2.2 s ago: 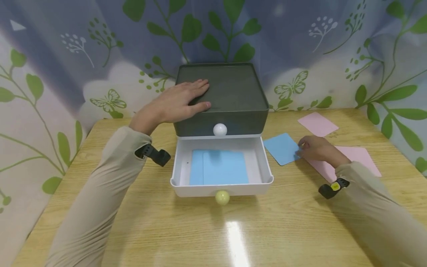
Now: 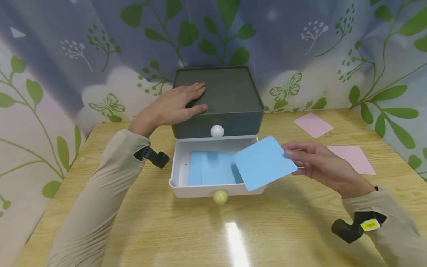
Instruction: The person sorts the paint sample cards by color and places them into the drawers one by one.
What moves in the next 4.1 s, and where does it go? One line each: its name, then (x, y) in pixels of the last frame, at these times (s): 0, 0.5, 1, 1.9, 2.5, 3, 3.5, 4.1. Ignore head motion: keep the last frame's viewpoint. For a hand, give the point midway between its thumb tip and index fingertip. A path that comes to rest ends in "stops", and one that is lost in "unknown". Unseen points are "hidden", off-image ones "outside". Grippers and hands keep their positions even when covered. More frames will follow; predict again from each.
blue paint sample card: (265, 163) (232, 165) (232, 165) (232, 165) hidden hidden hidden hidden
white drawer with yellow-green knob: (219, 171) (219, 171) (219, 171) (221, 168) (217, 152) (219, 143) stops
right hand: (281, 153) (271, 158) (266, 196) (227, 196) (218, 167) unknown

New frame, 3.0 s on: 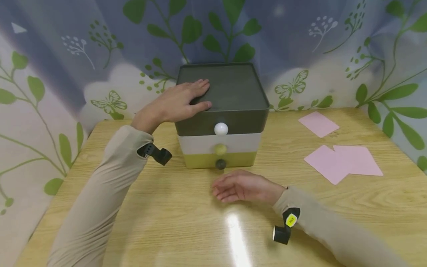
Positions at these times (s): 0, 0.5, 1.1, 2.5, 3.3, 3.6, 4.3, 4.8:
yellow-green drawer with dark knob: (220, 160) (223, 158) (223, 166) (225, 179) stops
pink paint sample card: (329, 164) (329, 164) (329, 164) (329, 164) (331, 162) (329, 162) (305, 163) (292, 167)

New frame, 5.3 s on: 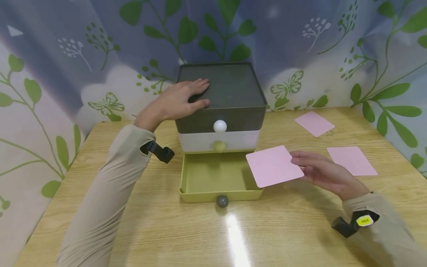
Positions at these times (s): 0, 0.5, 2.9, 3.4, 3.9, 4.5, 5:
pink paint sample card: (274, 166) (263, 167) (210, 177) stops
pink paint sample card: (352, 161) (352, 161) (345, 163) (325, 159) (313, 154) (294, 163) hidden
right hand: (289, 158) (278, 159) (346, 165) (332, 154) (325, 151) (306, 156) unknown

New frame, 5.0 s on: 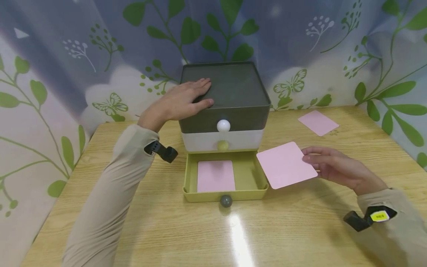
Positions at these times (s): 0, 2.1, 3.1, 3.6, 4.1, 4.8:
pink paint sample card: (318, 123) hidden (322, 150) (321, 150) (321, 150) (313, 153)

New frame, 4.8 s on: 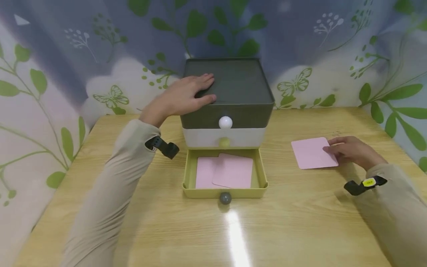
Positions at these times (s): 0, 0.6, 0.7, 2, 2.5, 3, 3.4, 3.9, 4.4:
pink paint sample card: (314, 153) (314, 146) (313, 147) (298, 154) (292, 156) (286, 161) (277, 168) (253, 167) (231, 174)
right hand: (317, 146) (324, 139) (323, 139) (306, 144) (301, 148) (294, 152) (284, 157) (276, 156) (274, 178)

